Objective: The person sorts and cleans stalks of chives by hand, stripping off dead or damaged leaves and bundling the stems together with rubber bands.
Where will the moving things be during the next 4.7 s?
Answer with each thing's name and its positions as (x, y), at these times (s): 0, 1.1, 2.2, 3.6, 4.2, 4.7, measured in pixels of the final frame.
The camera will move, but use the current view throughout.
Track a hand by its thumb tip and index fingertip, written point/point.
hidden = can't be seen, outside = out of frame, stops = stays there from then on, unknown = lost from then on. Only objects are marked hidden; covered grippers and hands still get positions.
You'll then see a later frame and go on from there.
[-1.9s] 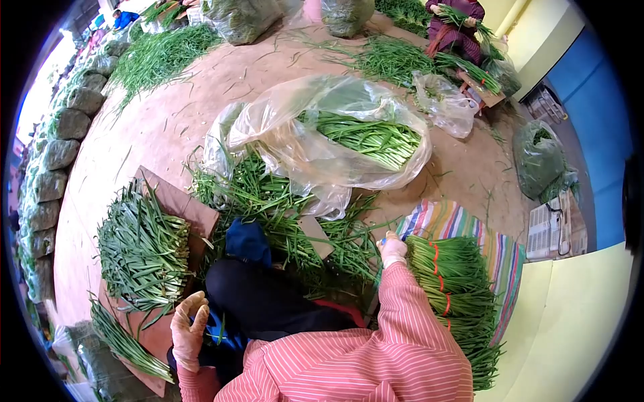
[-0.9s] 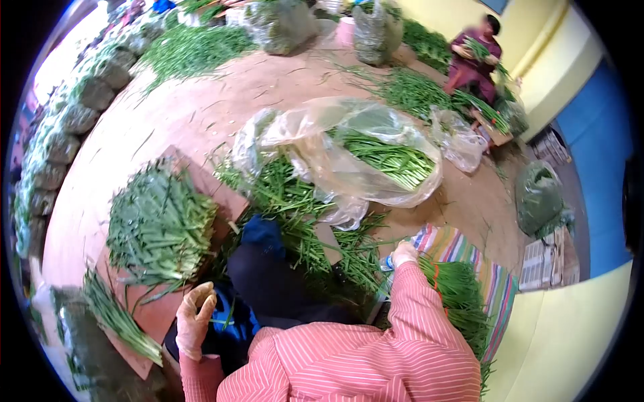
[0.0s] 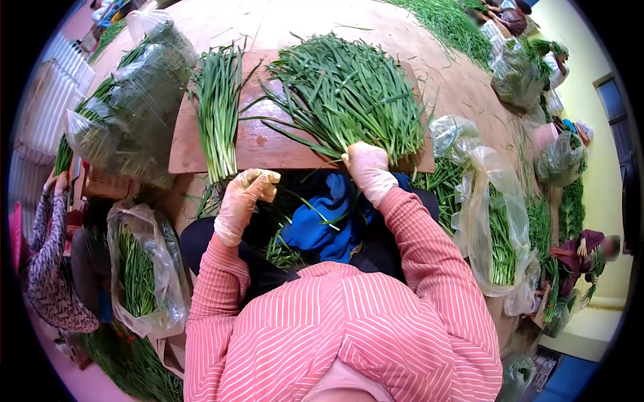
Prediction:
small bunch of chives: hidden (289, 152) (221, 116) hidden hidden hidden
small bunch of chives: hidden hidden hidden (322, 173) (326, 178) (298, 194)
left hand: (268, 174)/(277, 178) (292, 182)/(298, 173) (234, 119)/(203, 108) (316, 181)/(327, 182) (322, 193)/(320, 195) (300, 212)/(310, 211)
right hand: (339, 160)/(353, 160) (299, 245)/(305, 249) (322, 202)/(327, 207) (335, 200)/(325, 213) (317, 226)/(322, 238) (317, 241)/(326, 244)

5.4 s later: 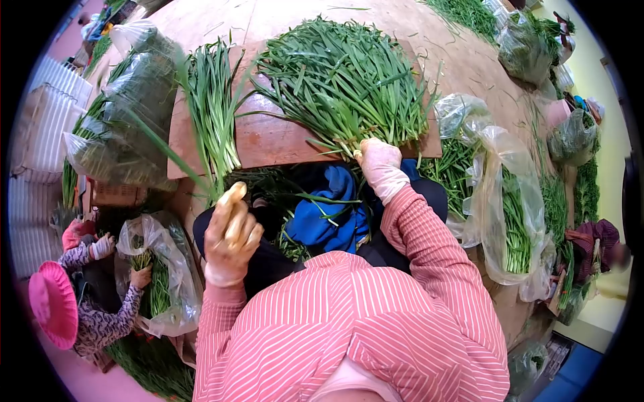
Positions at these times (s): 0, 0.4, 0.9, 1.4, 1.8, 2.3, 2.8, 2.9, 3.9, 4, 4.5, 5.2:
small bunch of chives: (196, 179) (307, 167) (309, 170) (313, 168) (310, 170) (320, 170) (312, 165) (305, 165) (276, 178) (282, 178) (295, 178) (278, 172)
left hand: (224, 205)/(241, 187) (303, 183)/(317, 189) (310, 186)/(320, 187) (311, 187)/(323, 191) (310, 197)/(333, 204) (315, 201)/(343, 203) (316, 186)/(335, 182) (310, 182)/(328, 178) (295, 182)/(310, 176) (300, 187)/(317, 180) (310, 182)/(318, 172) (296, 170)/(303, 161)
right hand: (355, 156)/(366, 153) (325, 223)/(334, 216) (321, 202)/(321, 207) (316, 222)/(319, 227) (315, 218)/(319, 228) (318, 216)/(317, 229) (314, 240)/(322, 259) (314, 248)/(323, 263) (337, 201)/(345, 206) (333, 214)/(335, 223) (333, 207)/(329, 210) (325, 204)/(334, 219)

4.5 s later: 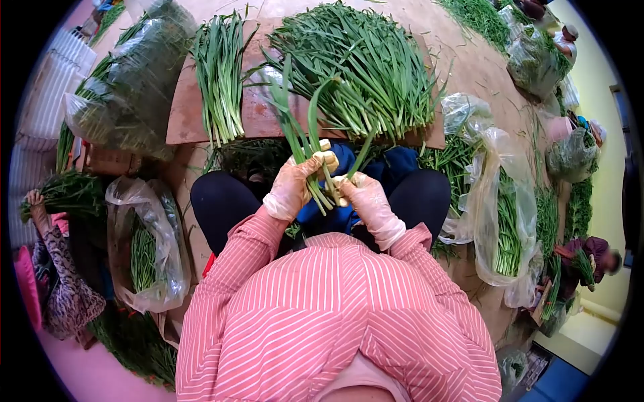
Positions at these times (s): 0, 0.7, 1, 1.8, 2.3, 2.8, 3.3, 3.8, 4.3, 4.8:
small bunch of chives: (301, 149) (285, 141) (297, 144) (301, 144) (303, 144) (299, 145) (298, 149) (307, 152) (321, 155) (312, 148)
left hand: (317, 153)/(325, 145) (303, 140)/(311, 132) (314, 144)/(322, 138) (319, 147)/(324, 144) (320, 147)/(327, 141) (313, 142)/(323, 136) (315, 143)/(324, 135) (309, 138)/(320, 133) (326, 162)/(342, 159) (330, 153)/(331, 153)
right hand: (337, 182)/(332, 185) (329, 178)/(335, 195) (331, 175)/(338, 178) (341, 178)/(339, 190) (327, 170)/(331, 184) (344, 204)/(345, 234) (332, 181)/(331, 192) (347, 201)/(334, 211) (333, 192)/(325, 211) (317, 206)/(317, 218)

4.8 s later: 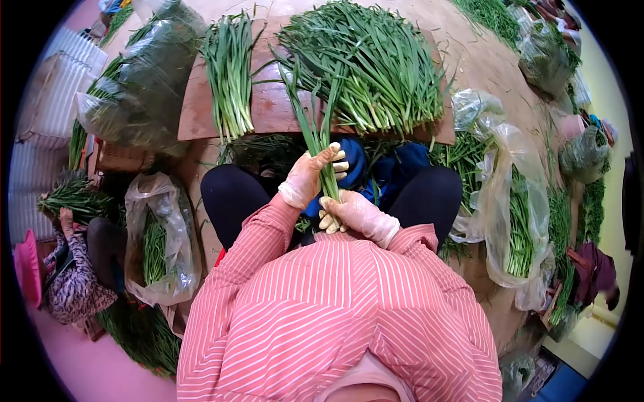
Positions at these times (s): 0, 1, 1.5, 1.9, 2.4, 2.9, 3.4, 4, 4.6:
small bunch of chives: (319, 143) (216, 85) hidden hidden hidden hidden hidden hidden hidden
small bunch of chives: hidden hidden hidden (299, 115) (281, 112) (288, 126) (289, 119) (291, 120) (295, 120)
left hand: (336, 147)/(338, 148) (212, 83)/(208, 81) (220, 76)/(196, 77) (300, 118)/(314, 119) (283, 107)/(297, 98) (300, 116)/(317, 116) (290, 109)/(305, 108) (300, 115)/(319, 112) (307, 117)/(325, 118)
right hand: (323, 200)/(324, 212) (331, 183)/(333, 192) (353, 124)/(366, 124) (307, 178)/(317, 175) (357, 129)/(364, 127) (342, 140)/(340, 150) (344, 170)/(339, 183) (364, 132)/(376, 133) (370, 125)/(381, 125)

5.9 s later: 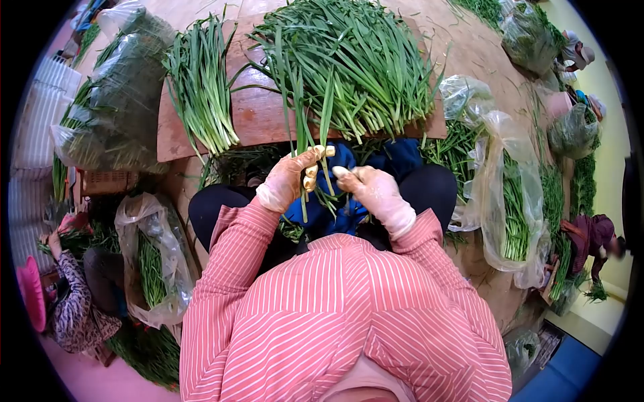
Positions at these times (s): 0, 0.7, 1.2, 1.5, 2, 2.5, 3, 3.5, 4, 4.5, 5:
small bunch of chives: (303, 141) (280, 146) (256, 141) (277, 140) (271, 137) (296, 143) (284, 138) (256, 135) (289, 127) (294, 127) (255, 123)
left hand: (315, 149)/(330, 152) (285, 145)/(302, 150) (267, 132)/(289, 131) (288, 140)/(310, 134) (289, 137)/(305, 131) (309, 148)/(325, 148) (295, 140)/(311, 138) (263, 128)/(280, 118) (303, 133)/(315, 131) (312, 138)/(319, 134) (276, 119)/(284, 115)
right hand: (341, 175)/(352, 186) (328, 204)/(339, 219) (307, 197)/(311, 190) (314, 190)/(313, 197) (341, 153)/(352, 158) (332, 171)/(333, 182) (315, 181)/(321, 186) (340, 135)/(339, 126) (329, 176)/(325, 167) (347, 170)/(368, 175) (331, 155)/(329, 165)

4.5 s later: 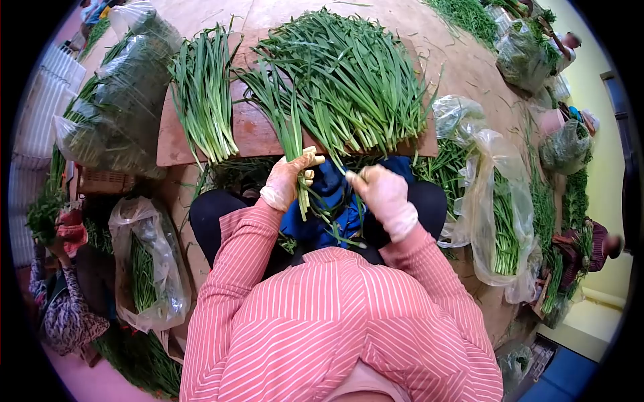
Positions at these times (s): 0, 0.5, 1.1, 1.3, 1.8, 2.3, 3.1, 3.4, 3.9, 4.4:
small bunch of chives: (292, 141) (256, 134) (303, 143) (305, 142) (310, 138) (272, 131) (284, 114) (290, 120) (262, 130) (151, 117)
left hand: (309, 152)/(316, 149) (276, 132)/(283, 129) (310, 151)/(322, 153) (312, 154)/(324, 153) (320, 153)/(329, 150) (301, 131)/(311, 123) (285, 93)/(297, 94) (279, 103)/(302, 108) (286, 128)/(280, 130) (162, 112)/(163, 114)
right hand: (341, 184)/(360, 189) (326, 169)/(324, 179) (319, 195)/(314, 207) (314, 198)/(315, 212) (304, 192)/(311, 211) (309, 211)/(315, 205) (304, 151)/(309, 137) (299, 157)/(286, 180) (290, 190)/(299, 192) (293, 177)/(297, 161)

